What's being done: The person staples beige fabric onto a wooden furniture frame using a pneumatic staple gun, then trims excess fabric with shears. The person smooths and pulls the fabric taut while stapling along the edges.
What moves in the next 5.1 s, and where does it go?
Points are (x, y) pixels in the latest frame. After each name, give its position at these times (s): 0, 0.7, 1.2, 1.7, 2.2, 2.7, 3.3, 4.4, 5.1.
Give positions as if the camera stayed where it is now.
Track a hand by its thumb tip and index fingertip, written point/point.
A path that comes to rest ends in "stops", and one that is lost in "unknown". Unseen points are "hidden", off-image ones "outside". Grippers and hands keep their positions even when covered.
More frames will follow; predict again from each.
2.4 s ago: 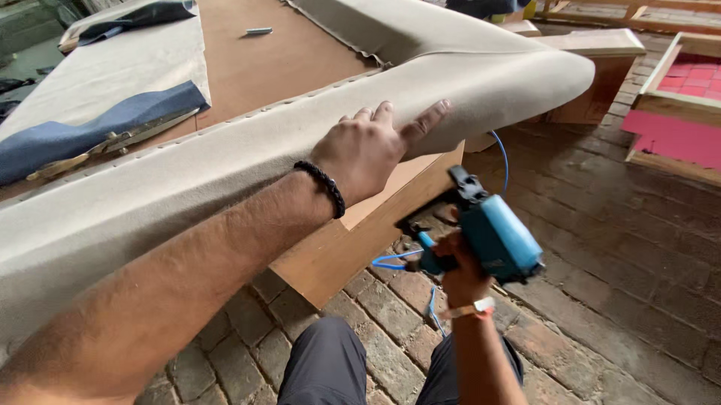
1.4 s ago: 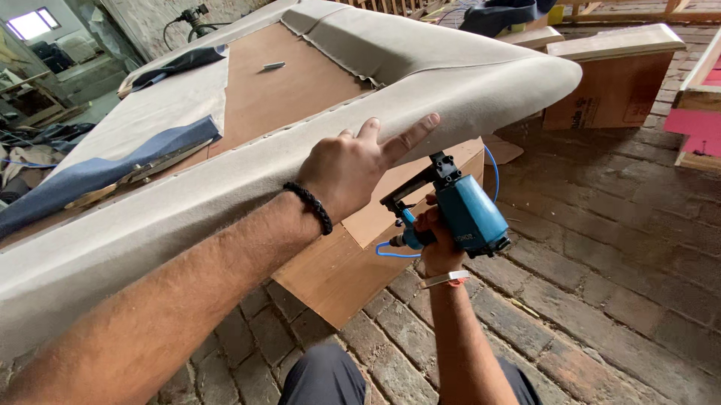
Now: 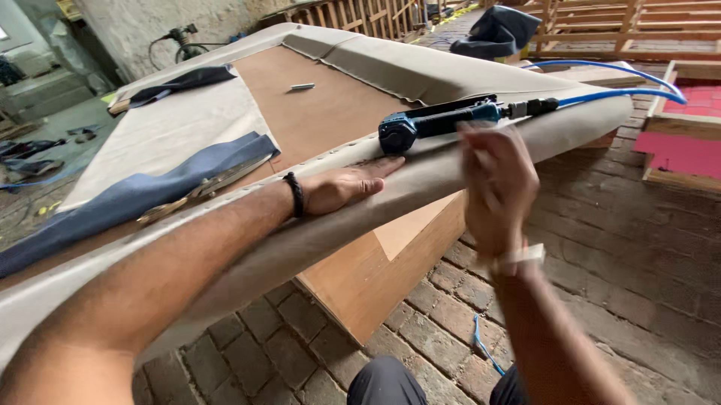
teal pneumatic staple gun: (434, 123) (434, 123) (434, 123) (434, 123) (434, 123) (535, 181) (402, 256) (569, 261) (429, 100)
beige upholstery fabric: (310, 231) (345, 263) (357, 249) (298, 207) (284, 212) (267, 225) (277, 228) (295, 216) (295, 216)
left hand: (388, 183)/(408, 155) (404, 238)/(431, 181) (512, 200)/(540, 144) (407, 228)/(433, 177) (393, 200)/(438, 168) (390, 201)/(421, 163) (375, 196)/(412, 167) (410, 210)/(409, 154) (429, 212)/(412, 164)
right hand: (469, 156)/(467, 149) (446, 240)/(426, 206) (435, 241)/(417, 212) (410, 225)/(399, 191) (450, 130)/(450, 88) (549, 212)/(569, 165) (389, 265)/(373, 249) (550, 265)/(530, 234) (435, 116)/(432, 82)

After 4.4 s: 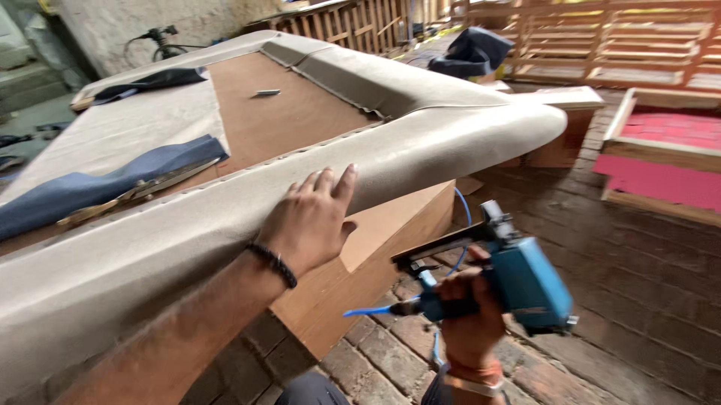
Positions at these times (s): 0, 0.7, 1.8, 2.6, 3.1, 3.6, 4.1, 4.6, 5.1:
teal pneumatic staple gun: (501, 279) (368, 115) (280, 156) (280, 156) (280, 156) (280, 156) (280, 156) (280, 156) (486, 243)
beige upholstery fabric: (237, 214) (237, 214) (237, 214) (237, 214) (202, 298) (224, 290) (197, 241) (192, 230) (220, 218)
left hand: (354, 223)/(353, 166) (371, 226)/(356, 176) (337, 213)/(335, 190) (253, 219)/(284, 189) (281, 266)/(313, 212) (299, 233)/(319, 190) (296, 242)/(332, 211) (274, 224)/(329, 203) (284, 232)/(321, 206)
right hand: (485, 282)/(471, 250) (376, 131)/(373, 97) (471, 156)/(467, 142) (333, 250)/(293, 238) (293, 261)/(308, 231) (317, 259)/(307, 234) (280, 237)/(294, 224) (300, 175)/(282, 131) (445, 268)/(471, 237)

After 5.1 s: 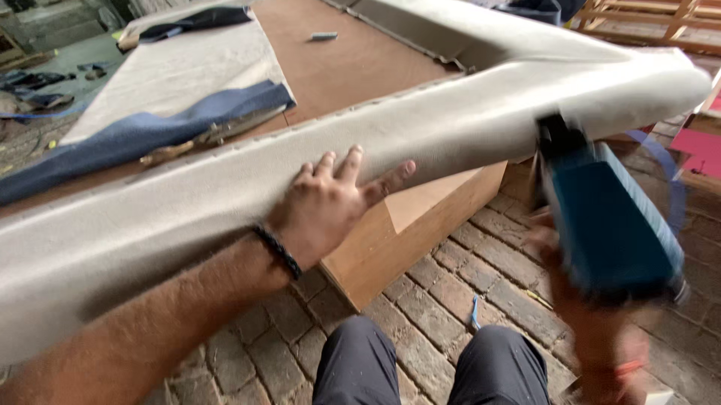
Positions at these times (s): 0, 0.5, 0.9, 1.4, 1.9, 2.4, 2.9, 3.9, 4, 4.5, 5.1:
teal pneumatic staple gun: (603, 219) (393, 239) (351, 245) (475, 189) (360, 114) (372, 118) (372, 118) (358, 106) (358, 104) (454, 266) (319, 257)
beige upholstery fabric: (287, 169) (254, 176) (249, 167) (327, 168) (327, 168) (353, 190) (325, 154) (304, 163) (302, 160) (334, 149) (326, 148)
left hand: (357, 188)/(407, 163) (342, 181)/(386, 152) (340, 189)/(378, 156) (305, 178)/(321, 145) (258, 183)/(282, 154) (268, 235)/(307, 178) (364, 229)/(393, 163) (282, 196)/(314, 170) (279, 195)/(310, 166) (270, 194)/(305, 160) (269, 199)/(302, 161)
right hand: (544, 241)/(576, 211) (380, 249)/(369, 220) (338, 251)/(324, 224) (449, 228)/(479, 190) (365, 144)/(366, 97) (325, 218)/(317, 189) (328, 236)/(335, 197) (349, 136)/(363, 75) (344, 136)/(364, 77) (404, 264)/(422, 218) (334, 261)/(313, 239)

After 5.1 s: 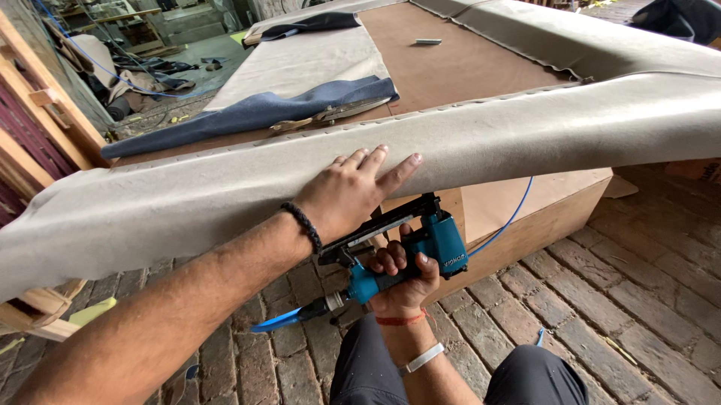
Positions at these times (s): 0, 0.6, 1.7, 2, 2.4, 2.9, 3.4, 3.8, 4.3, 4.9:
teal pneumatic staple gun: (411, 247) (360, 254) (440, 85) (410, 115) (389, 114) (368, 119) (393, 119) (427, 131) (404, 134) (404, 134)
beige upholstery fabric: (434, 146) (420, 147) (427, 159) (393, 166) (352, 160) (334, 164) (326, 174) (326, 174) (327, 211) (348, 197)
left hand: (376, 184)/(418, 152) (365, 221)/(410, 152) (391, 215)/(392, 137) (385, 199)/(375, 159) (324, 144)/(321, 142) (310, 149)/(311, 147) (303, 173)/(320, 143) (285, 205)/(356, 169) (314, 213)/(372, 180) (319, 230)/(365, 188)
right hand: (423, 256)/(405, 231) (381, 251)/(363, 235) (429, 125)/(450, 65) (405, 138)/(395, 99) (364, 145)/(370, 97) (349, 155)/(355, 99) (396, 137)/(401, 106) (472, 140)/(469, 120) (372, 235)/(352, 207) (358, 250)/(352, 218)

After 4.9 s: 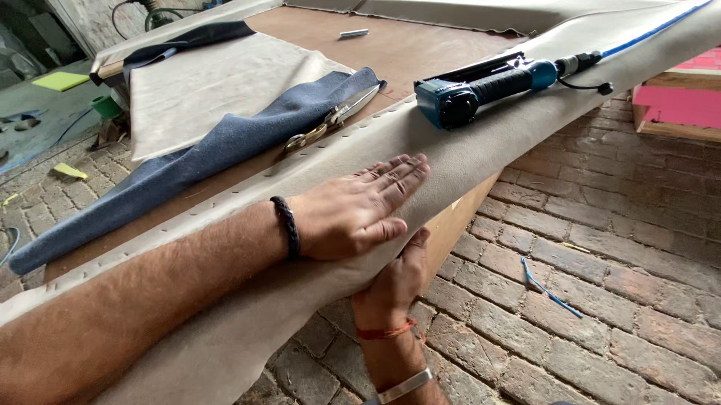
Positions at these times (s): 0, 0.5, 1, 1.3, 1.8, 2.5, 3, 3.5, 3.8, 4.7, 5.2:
teal pneumatic staple gun: (479, 90) (479, 90) (479, 90) (462, 97) (525, 238) (402, 254) (366, 277) (406, 241) (400, 243) (452, 117) (424, 88)
beige upholstery fabric: (445, 169) (441, 163) (416, 151) (413, 154) (431, 147) (442, 152) (439, 160) (465, 157) (472, 153) (445, 161) (445, 161)
left hand: (403, 222)/(420, 166) (432, 228)/(441, 155) (393, 206)/(440, 155) (379, 201)/(430, 152) (375, 202)/(423, 149) (374, 196)/(407, 155) (363, 196)/(397, 152) (387, 217)/(393, 158) (388, 215)/(393, 157) (399, 207)/(395, 151) (403, 205)/(389, 152)
right hand: (426, 232)/(397, 206) (416, 229)/(378, 184) (504, 117)/(523, 76) (466, 117)/(444, 67) (510, 235)/(513, 220) (420, 232)/(399, 227) (378, 250)/(367, 262) (433, 225)/(419, 231) (434, 220)/(418, 227) (477, 187)/(487, 146) (434, 94)/(424, 60)

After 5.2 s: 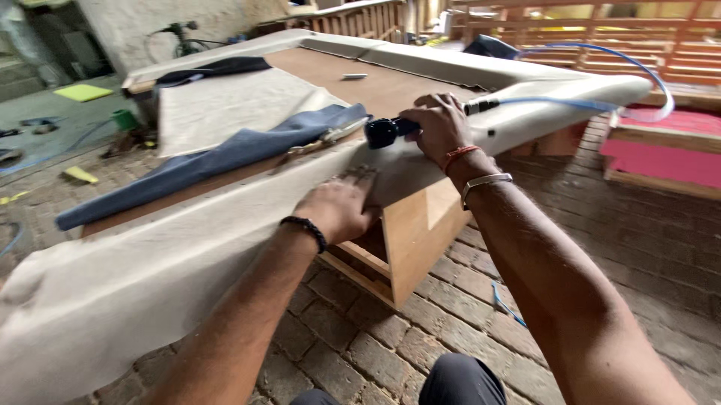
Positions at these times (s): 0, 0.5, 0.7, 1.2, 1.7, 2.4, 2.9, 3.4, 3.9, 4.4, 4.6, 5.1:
teal pneumatic staple gun: (403, 127) (412, 124) (412, 124) (412, 124) (412, 124) (412, 124) (412, 124) (412, 124) (412, 124) (412, 124) (394, 130) (444, 216)
beige upholstery fabric: (389, 169) (389, 169) (389, 169) (363, 157) (318, 186) (324, 188) (322, 188) (363, 178) (342, 188) (343, 183) (343, 182) (333, 186)
left hand: (374, 211)/(367, 171) (375, 224)/(359, 172) (374, 223)/(357, 173) (375, 214)/(360, 167) (131, 300)/(146, 247) (175, 266)/(209, 229) (290, 209)/(302, 180) (344, 242)/(361, 196) (322, 258)/(325, 205) (294, 242)/(346, 201) (292, 240)/(339, 200) (290, 245)/(337, 200)
right hand: (402, 130)/(396, 106) (472, 133)/(463, 133) (488, 123)/(479, 124) (390, 176)/(382, 164) (393, 163)/(383, 166) (386, 174)/(378, 166) (338, 223)/(307, 205) (335, 258)/(315, 234) (333, 247)/(306, 202) (396, 178)/(405, 168) (393, 142)/(387, 113) (417, 234)/(432, 209)

